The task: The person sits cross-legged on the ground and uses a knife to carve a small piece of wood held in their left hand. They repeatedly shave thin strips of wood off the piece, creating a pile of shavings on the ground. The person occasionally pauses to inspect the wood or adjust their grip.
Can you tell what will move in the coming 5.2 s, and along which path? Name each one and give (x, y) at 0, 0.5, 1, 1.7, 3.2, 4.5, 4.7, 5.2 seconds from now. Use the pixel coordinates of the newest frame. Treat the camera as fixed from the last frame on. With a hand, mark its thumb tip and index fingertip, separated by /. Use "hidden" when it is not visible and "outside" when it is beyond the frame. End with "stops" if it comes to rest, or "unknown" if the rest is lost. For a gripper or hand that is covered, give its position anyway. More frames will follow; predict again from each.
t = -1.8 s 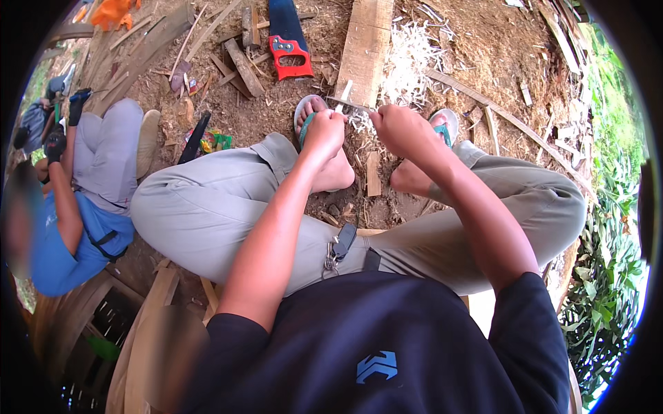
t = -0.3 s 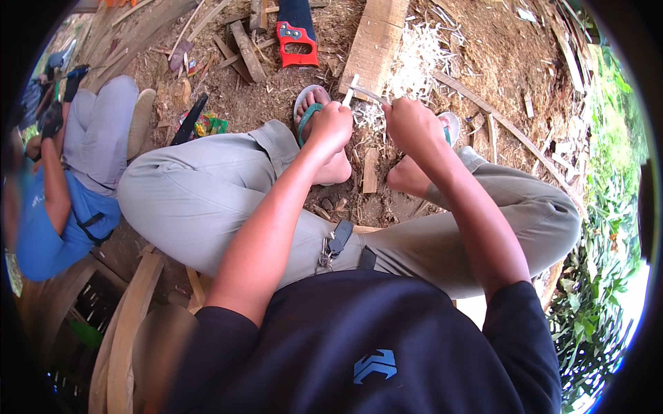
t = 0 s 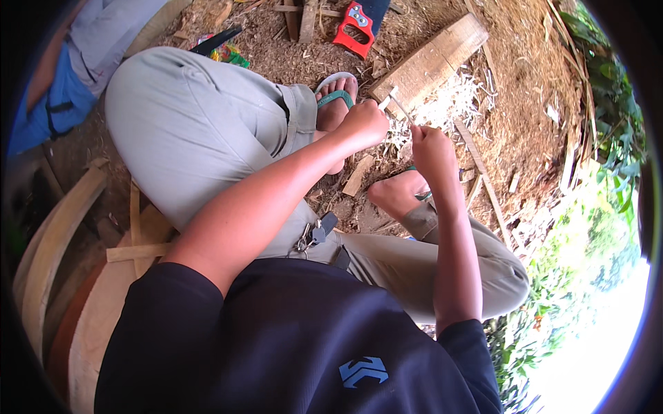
left hand: (380, 113)/(373, 116) (392, 121)/(383, 125) (386, 128)/(374, 123) (389, 125)/(378, 129) (387, 120)/(379, 126) (388, 126)/(379, 127) (388, 125)/(380, 129) (383, 126)/(378, 136)

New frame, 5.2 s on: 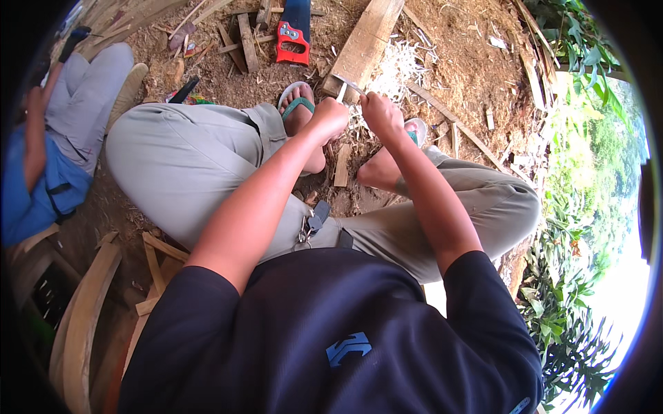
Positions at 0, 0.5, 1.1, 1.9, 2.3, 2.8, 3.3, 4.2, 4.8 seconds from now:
small carving knife: (355, 87) (359, 104) (352, 87) (381, 79) (397, 52) (418, 52) (431, 67) (351, 105) (348, 102)
thin pale wooden stick: (341, 95) (339, 98) (330, 94) (353, 81) (362, 67) (376, 81) (358, 80) (339, 101) (335, 101)
left hand: (342, 111)/(342, 123) (341, 106)/(333, 111) (320, 113)/(300, 89) (344, 92)/(340, 103) (352, 84)/(353, 97) (364, 92)/(359, 106) (345, 93)/(341, 107) (339, 108)/(333, 112) (336, 108)/(340, 113)
right hand: (364, 98)/(371, 108) (369, 108)/(376, 120) (354, 97)/(362, 107) (391, 88)/(397, 102) (408, 65)/(406, 77) (400, 70)/(398, 74) (419, 78)/(421, 82) (363, 117)/(375, 131) (358, 113)/(373, 127)

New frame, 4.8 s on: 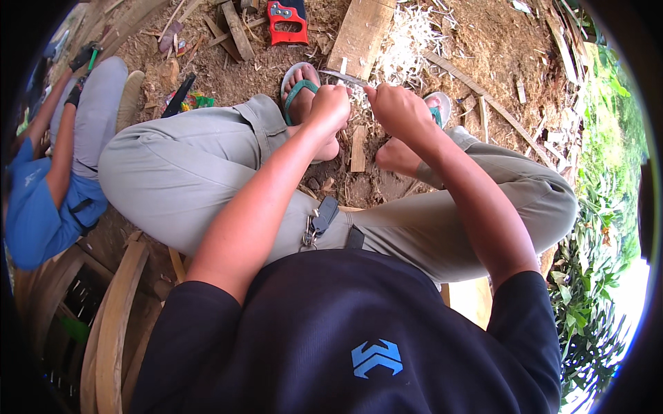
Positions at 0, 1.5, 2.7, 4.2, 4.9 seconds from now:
small carving knife: (354, 80) (366, 86) (369, 73) (357, 74) (360, 81)
left hand: (343, 87)/(348, 92) (351, 92)/(355, 106) (359, 99)/(361, 111) (355, 94)/(357, 108) (353, 93)/(355, 101)
right hand: (366, 92)/(386, 106) (378, 98)/(396, 113) (377, 81)/(393, 96) (368, 83)/(383, 97) (375, 89)/(389, 101)

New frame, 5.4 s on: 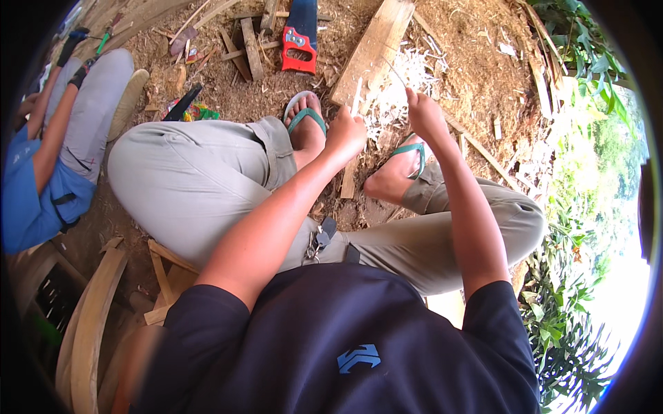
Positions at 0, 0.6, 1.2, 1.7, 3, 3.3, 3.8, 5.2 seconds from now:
small carving knife: (400, 79) (436, 67) (443, 61) (454, 67) (432, 68) (430, 68) (434, 68) (446, 67)
thin pale wooden stick: (355, 102) (390, 102) (397, 99) (389, 94) (388, 100) (390, 95) (390, 93) (397, 96)
left hand: (357, 116)/(352, 115) (389, 115)/(384, 110) (388, 115)/(383, 119) (383, 110)/(379, 116) (379, 114)/(378, 122) (378, 113)/(380, 123) (380, 106)/(387, 125) (380, 112)/(379, 123)
right hand: (410, 90)/(414, 106) (412, 82)/(413, 86) (423, 74)/(417, 78) (434, 74)/(425, 83) (413, 80)/(413, 81) (402, 87)/(409, 83) (404, 84)/(406, 80) (423, 74)/(423, 73)

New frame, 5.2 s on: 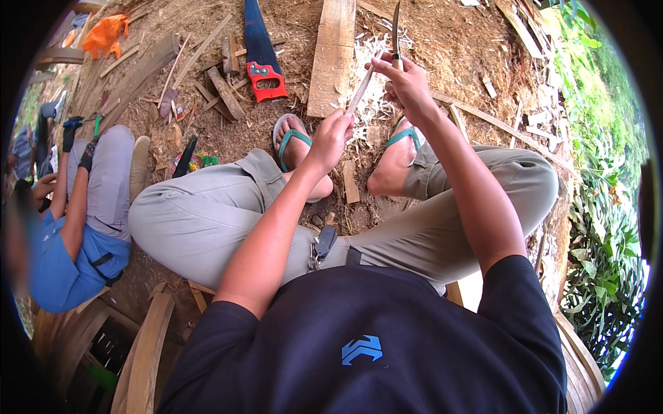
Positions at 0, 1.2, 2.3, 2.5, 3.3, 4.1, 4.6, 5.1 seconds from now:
small carving knife: (397, 46) (349, 89) (338, 105) (338, 118) (341, 118) (350, 117) (342, 119) (345, 120)
thin pale wooden stick: (359, 93) (332, 108) (324, 119) (324, 119) (327, 120) stops
left hand: (348, 114)/(351, 125) (329, 120)/(334, 127) (324, 125)/(328, 136) (326, 124)/(332, 135) (335, 126)/(338, 134) (340, 126)/(343, 133) (341, 132)/(341, 136) (344, 133)/(338, 136)
right hand: (376, 62)/(379, 61) (362, 93)/(379, 106) (349, 111)/(365, 124) (352, 119)/(372, 134) (350, 120)/(369, 130) (363, 119)/(383, 129) (355, 121)/(378, 130) (358, 117)/(381, 125)

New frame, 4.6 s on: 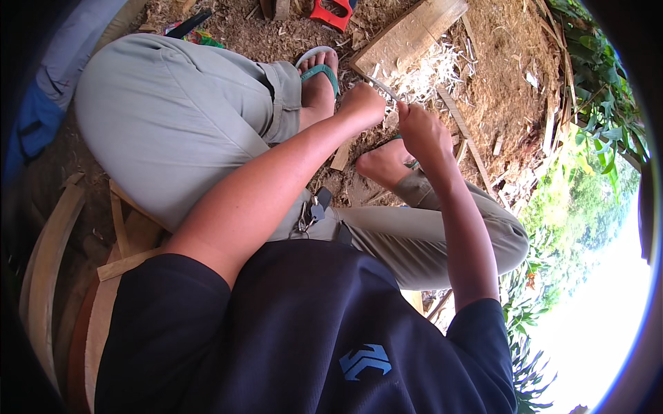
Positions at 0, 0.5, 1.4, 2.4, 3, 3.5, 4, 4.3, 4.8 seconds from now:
small carving knife: (388, 91) (389, 93) (385, 93) (392, 87) (388, 94) (399, 76) (406, 82) (450, 71) (490, 75)
thin pale wooden stick: (371, 82) (372, 84) (372, 83) (372, 83) (372, 82) (373, 83) (377, 81) (406, 71) (424, 89)
left hand: (375, 101)/(367, 102) (378, 104)/(365, 100) (376, 103)/(365, 100) (376, 101)/(369, 104) (377, 99)/(370, 105) (375, 99)/(376, 113) (375, 94)/(380, 107) (396, 79)/(394, 96) (415, 90)/(399, 110)
right hand: (403, 104)/(411, 122) (408, 102)/(416, 120) (401, 105)/(410, 122) (404, 97)/(412, 115) (404, 105)/(411, 122) (410, 86)/(416, 104) (416, 92)/(421, 110) (449, 88)/(448, 111) (450, 77)/(462, 83)

